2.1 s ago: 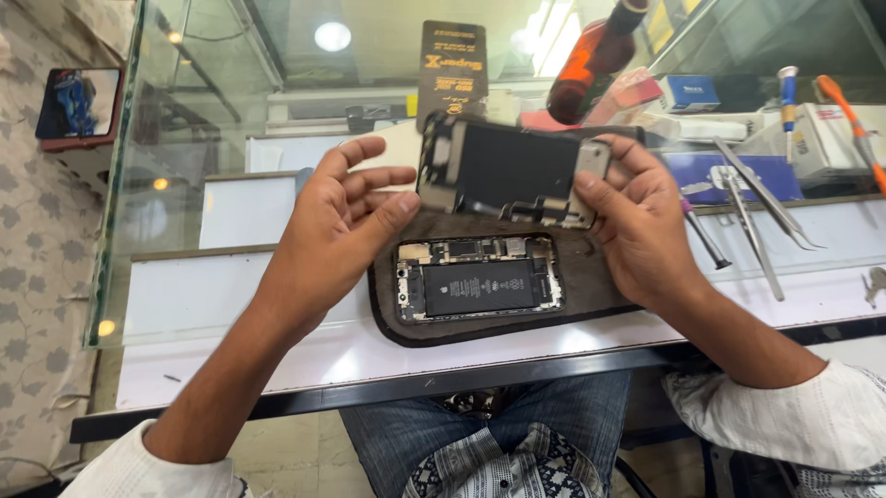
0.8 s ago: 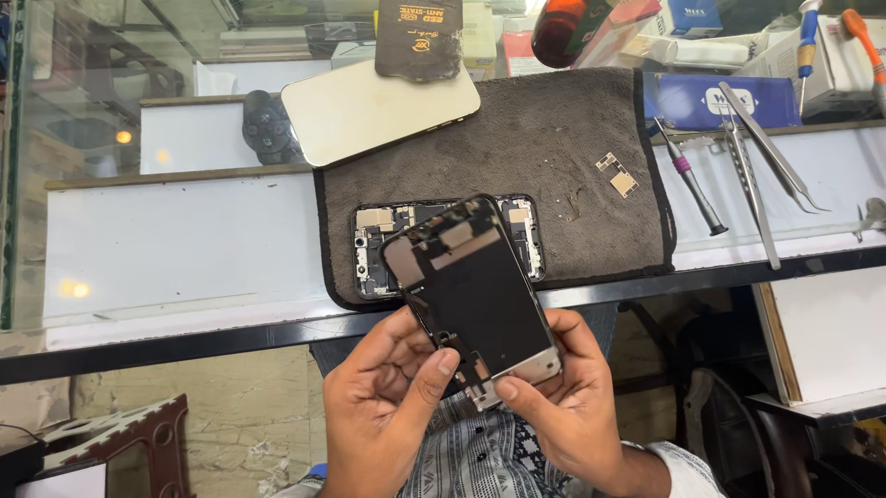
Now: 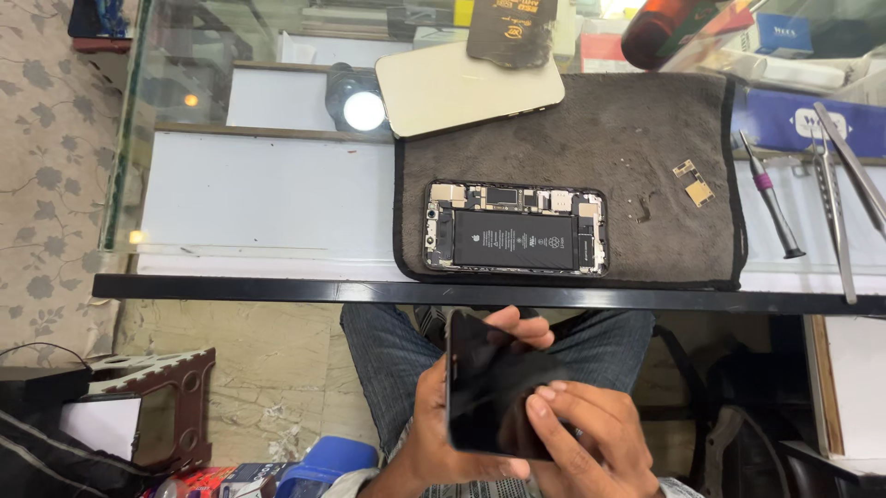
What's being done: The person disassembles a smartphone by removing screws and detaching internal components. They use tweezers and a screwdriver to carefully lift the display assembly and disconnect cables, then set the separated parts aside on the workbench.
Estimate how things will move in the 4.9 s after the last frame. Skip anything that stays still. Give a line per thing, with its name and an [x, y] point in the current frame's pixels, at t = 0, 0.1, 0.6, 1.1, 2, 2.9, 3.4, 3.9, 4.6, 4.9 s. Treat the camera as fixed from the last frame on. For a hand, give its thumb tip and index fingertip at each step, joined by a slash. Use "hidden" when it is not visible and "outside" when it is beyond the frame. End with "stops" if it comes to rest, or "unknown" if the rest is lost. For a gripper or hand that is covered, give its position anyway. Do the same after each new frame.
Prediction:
detached phone display assembly: [498, 387] [468, 378] [860, 162] [793, 117] [684, 107] [558, 71] [573, 50] [555, 85] [547, 61] [549, 67]
gold iPhone: [469, 87] [469, 87] [469, 87] [469, 87] [460, 61] [413, 71] [410, 63] [401, 66] [359, 59] [355, 58]
black Super X screen protector card: [512, 25] [512, 25] [512, 25] [512, 25] [512, 25] outside outside outside stops
left hand: [526, 474]/[503, 314] [540, 470]/[489, 318] [454, 302]/[380, 186] [434, 244]/[385, 110] [476, 118]/outside [446, 96]/outside [436, 102]/outside [424, 110]/[362, 7] [396, 84]/[309, 9] [395, 84]/[309, 1]
right hand: [522, 420]/[534, 401] [522, 422]/[537, 400] [872, 228]/outside [821, 149]/[825, 83] [721, 125]/[713, 56] [582, 95]/[593, 21] [609, 21]/[588, 6] [575, 45]/[563, 37] [579, 28]/[575, 28] [579, 31]/[576, 31]

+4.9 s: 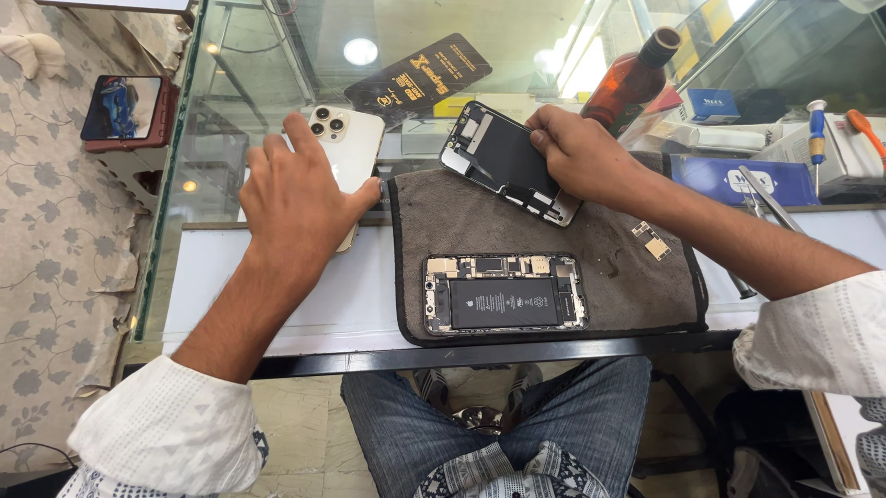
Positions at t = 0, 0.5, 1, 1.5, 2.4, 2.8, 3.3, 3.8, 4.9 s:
detached phone display assembly: [512, 163] [486, 146] [473, 131] [479, 138] [484, 144] stops
gold iPhone: [336, 174] [332, 175] [320, 198] stops
wide white drawer with black edge: [505, 350] [505, 350] [505, 350] [505, 350] [505, 350] [505, 350] [505, 350] [509, 378] [518, 428]
left hand: [374, 189]/[292, 129] [379, 192]/[288, 132] [350, 228]/[256, 157] [376, 283]/[312, 214] [472, 361]/[438, 243] [458, 359]/[437, 240] [463, 351]/[433, 238] [373, 420]/[332, 380] outside
right hand: [534, 133]/[531, 131] [505, 112]/[501, 109] [476, 93]/[466, 98] [483, 103]/[476, 102] [635, 192]/[630, 155] [701, 297]/[708, 289] [661, 326]/[670, 322] [718, 362]/[727, 348] [752, 433]/[762, 438]

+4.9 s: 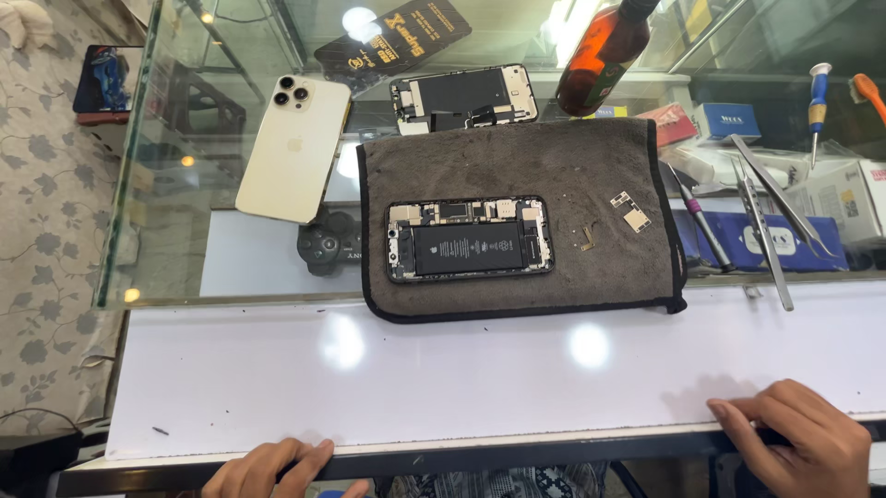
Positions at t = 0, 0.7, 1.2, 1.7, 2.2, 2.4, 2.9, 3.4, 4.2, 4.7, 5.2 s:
gold iPhone: [293, 148] [293, 148] [293, 148] [293, 148] [304, 135] [298, 136] [269, 123] [357, 377] [501, 395] [488, 368] [432, 391]
wide white drawer with black edge: [485, 380] [487, 397] [486, 400] [487, 391] stops
left hand: [358, 486]/[324, 450] [329, 453]/[300, 481] [331, 467]/[309, 474] [299, 226]/[220, 162] [338, 177]/[257, 120] [331, 176]/[253, 118] [276, 156]/[218, 124] [328, 417]/[361, 335] [493, 491]/[452, 366] [434, 395]/[463, 353] [402, 397]/[415, 365]
right hand: [725, 406]/[735, 412] [648, 408]/[669, 409] [663, 443]/[682, 449] [675, 430]/[691, 427] [674, 426]/[691, 424] [669, 425]/[686, 425] [661, 416]/[677, 415] [602, 450]/[604, 431] [539, 448]/[502, 352] [522, 411]/[539, 325] [476, 477]/[493, 353]

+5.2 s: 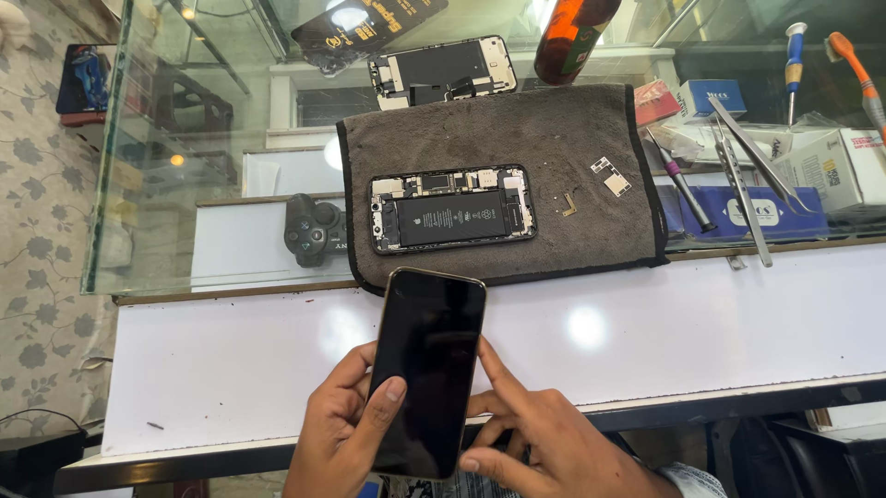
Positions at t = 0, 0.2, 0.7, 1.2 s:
gold iPhone: [425, 371] [420, 379] [422, 418] [433, 418]
left hand: [396, 379]/[409, 348] [391, 385]/[405, 349] [396, 432]/[407, 390] [411, 433]/[419, 392]
right hand: [472, 454]/[487, 334] [464, 465]/[480, 340] [484, 442]/[482, 381] [502, 424]/[488, 390]

